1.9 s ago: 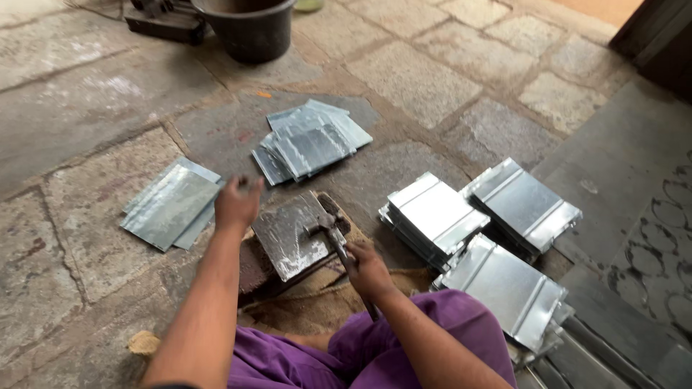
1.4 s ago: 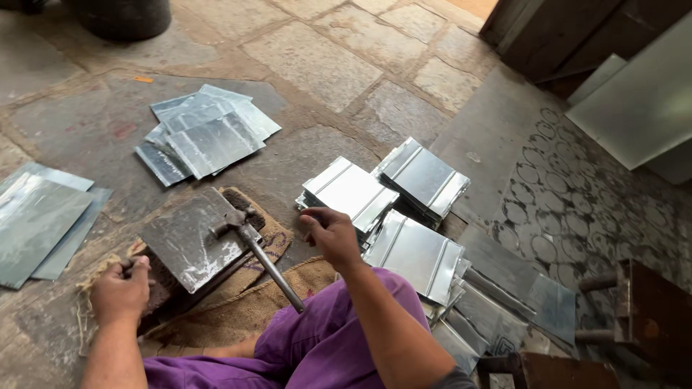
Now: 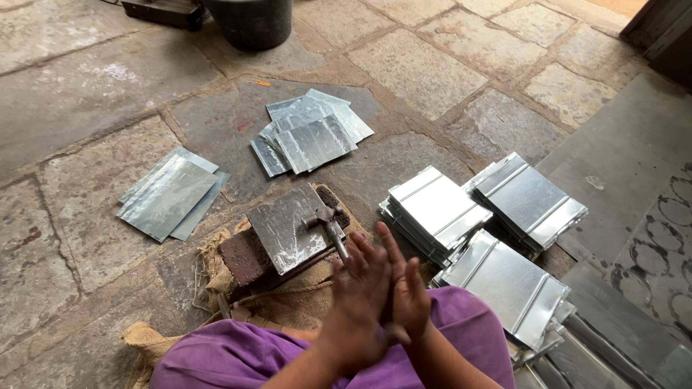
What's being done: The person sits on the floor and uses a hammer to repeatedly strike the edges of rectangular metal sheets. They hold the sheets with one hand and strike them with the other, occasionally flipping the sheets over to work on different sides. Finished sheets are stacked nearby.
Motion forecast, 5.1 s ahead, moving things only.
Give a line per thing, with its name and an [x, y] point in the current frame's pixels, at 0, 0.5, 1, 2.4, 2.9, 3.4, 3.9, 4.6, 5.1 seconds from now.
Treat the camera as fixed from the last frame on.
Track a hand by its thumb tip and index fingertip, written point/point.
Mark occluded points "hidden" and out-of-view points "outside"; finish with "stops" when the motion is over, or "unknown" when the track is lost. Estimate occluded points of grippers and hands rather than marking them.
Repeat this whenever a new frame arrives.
ribbed rectangular metal sheet: [506, 285] [506, 285] [506, 285] [506, 285] [506, 285] [506, 285] [506, 285] [506, 271] [502, 266]
left hand: [407, 324]/[379, 253] [389, 309]/[358, 241] [260, 276]/[252, 237] [384, 316]/[357, 240] [364, 292]/[343, 241] [339, 269]/[338, 257] [329, 260]/[330, 252] [321, 258]/[322, 251] [327, 257]/[328, 253]
right hand: [416, 261]/[374, 228] [426, 263]/[386, 223] [454, 285]/[391, 238] [426, 251]/[361, 229] [386, 244]/[349, 230] [518, 237]/[522, 232] [551, 291]/[550, 295] [564, 277]/[553, 285] [542, 255]/[544, 254]

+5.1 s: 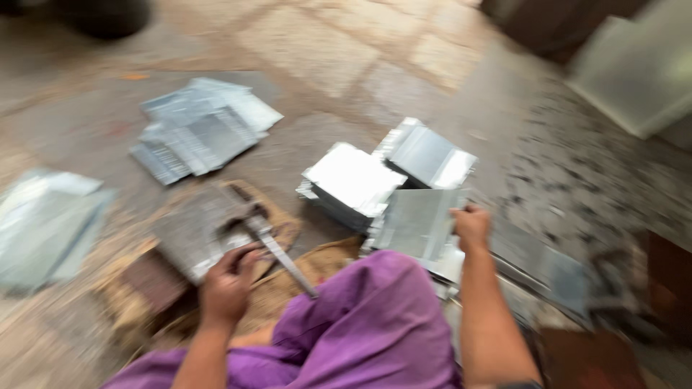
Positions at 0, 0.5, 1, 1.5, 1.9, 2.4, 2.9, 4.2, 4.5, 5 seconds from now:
metal hammer: [276, 251] [276, 251] [276, 251] [252, 260] [207, 241] [207, 264] [203, 241] [220, 240] [221, 200] [232, 243]
ribbed rectangular metal sheet: [419, 227] [197, 339] [158, 272] [171, 274] [168, 274] [171, 273] [171, 270] [174, 261] [178, 262] [180, 257]
left hand: [253, 254]/[254, 249] [176, 246]/[234, 253] [101, 286]/[89, 279] [108, 282]/[109, 283] [127, 273]/[90, 277] [140, 270]/[92, 274] [140, 267]/[99, 273] [134, 264]/[109, 273] [136, 263]/[111, 271] [126, 260]/[106, 269]
right hand: [452, 209]/[454, 208] [361, 246]/[349, 257] [275, 232]/[284, 213] [285, 240]/[278, 246] [290, 233]/[289, 227] [268, 250]/[267, 242] [279, 225]/[275, 219] [267, 237]/[264, 222] [285, 209]/[287, 194] [276, 231]/[277, 223]

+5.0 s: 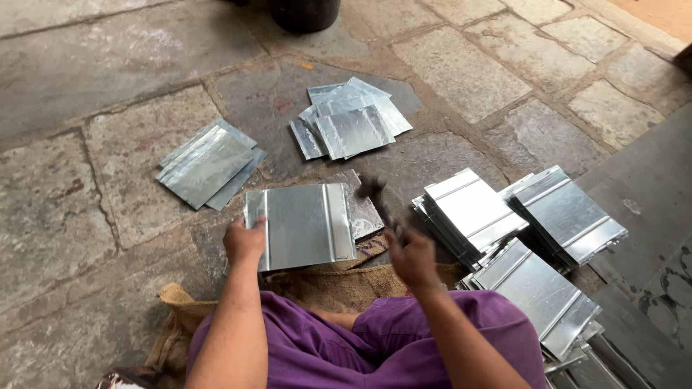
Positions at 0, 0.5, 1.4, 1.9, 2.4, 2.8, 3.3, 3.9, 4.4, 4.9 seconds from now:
metal hammer: [387, 218] [403, 223] [397, 208] [392, 221] [381, 235] [392, 244] [406, 246] [407, 246] [394, 239] [414, 225]
ribbed rectangular metal sheet: [299, 226] [297, 230] [293, 222] [293, 224] [288, 222] [290, 218] [313, 218] [317, 211] [314, 216] [286, 209]
left hand: [260, 215]/[243, 217] [247, 225]/[248, 232] [243, 218]/[247, 223] [241, 221]/[245, 224] [237, 222]/[242, 228] [240, 214]/[244, 224] [258, 221]/[261, 214] [243, 235]/[250, 209] [274, 217]/[264, 219] [259, 215]/[238, 221]
right hand: [389, 229]/[390, 223] [380, 248]/[385, 232] [401, 230]/[400, 217] [399, 239]/[394, 232] [385, 251]/[387, 241] [394, 246]/[387, 260] [409, 244]/[399, 254] [405, 247]/[399, 252] [393, 253]/[396, 249] [406, 241]/[407, 226]

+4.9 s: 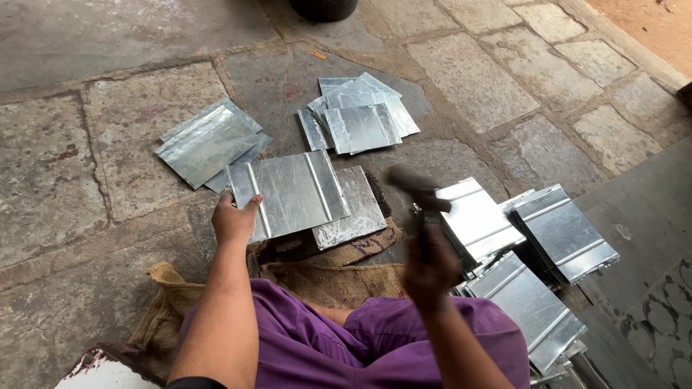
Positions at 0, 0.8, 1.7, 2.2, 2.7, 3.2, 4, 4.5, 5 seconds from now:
metal hammer: [422, 225] [404, 209] [394, 207] [386, 217] [384, 218] [377, 220] [441, 221] [436, 220] [423, 214]
ribbed rectangular metal sheet: [289, 194] [287, 196] [290, 199] [294, 201] [297, 203] [297, 204] [302, 209] stops
right hand: [412, 240]/[414, 225] [398, 234]/[400, 221] [389, 231]/[389, 223] [388, 235]/[392, 219] [384, 234]/[387, 226] [380, 237]/[382, 226] [417, 232]/[420, 218] [416, 237]/[415, 224] [407, 235]/[409, 224]

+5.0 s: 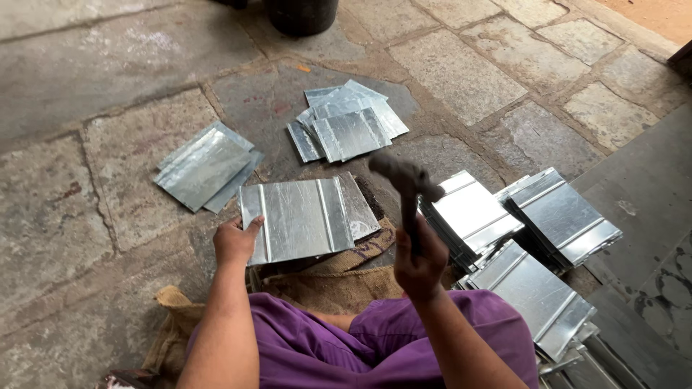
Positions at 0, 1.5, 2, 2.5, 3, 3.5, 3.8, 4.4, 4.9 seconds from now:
metal hammer: [410, 211] [411, 203] [408, 197] [423, 192] [401, 202] [410, 192] [372, 214] [380, 195] [384, 193]
right hand: [396, 234]/[397, 222] [399, 227]/[399, 220] [398, 223]/[398, 212] [407, 220]/[404, 212] [394, 227]/[396, 215] [399, 219]/[396, 214] [371, 229]/[371, 220] [383, 222]/[382, 212] [384, 220]/[383, 213]

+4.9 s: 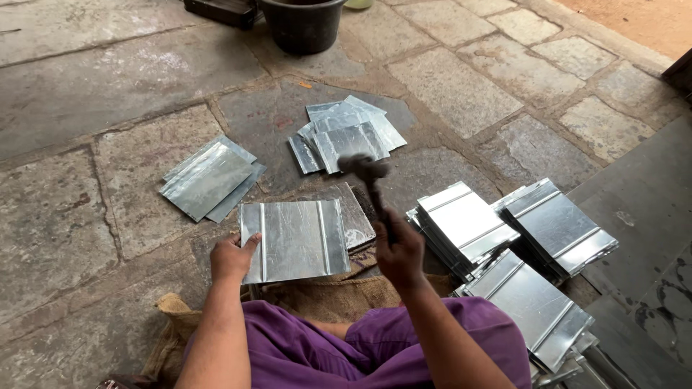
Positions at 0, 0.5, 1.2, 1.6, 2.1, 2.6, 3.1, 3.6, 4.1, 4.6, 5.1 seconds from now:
metal hammer: [377, 201] [378, 195] [365, 220] [376, 210] [372, 210] [367, 217] [368, 218] [382, 214] [383, 240] [544, 219] [362, 198]
ribbed rectangular metal sheet: [294, 241] [297, 239] [296, 242] [298, 243] [296, 241] [299, 243] [300, 243] [287, 228] [284, 220] [302, 243] [302, 243]
left hand: [261, 237]/[246, 240] [263, 236]/[248, 241] [264, 236]/[242, 237] [264, 236]/[243, 237] [263, 235]/[244, 237] [267, 238]/[250, 241] [267, 238]/[243, 235] [251, 225]/[245, 235] [253, 220]/[233, 232] [274, 232]/[256, 235] [273, 231]/[253, 230]
right hand: [378, 227]/[377, 221] [379, 225]/[380, 217] [368, 233]/[369, 227] [373, 227]/[373, 221] [372, 224]/[371, 220] [371, 231]/[374, 221] [372, 237]/[376, 233] [383, 235]/[385, 230] [379, 261]/[378, 249] [480, 244]/[493, 216] [370, 224]/[368, 217]

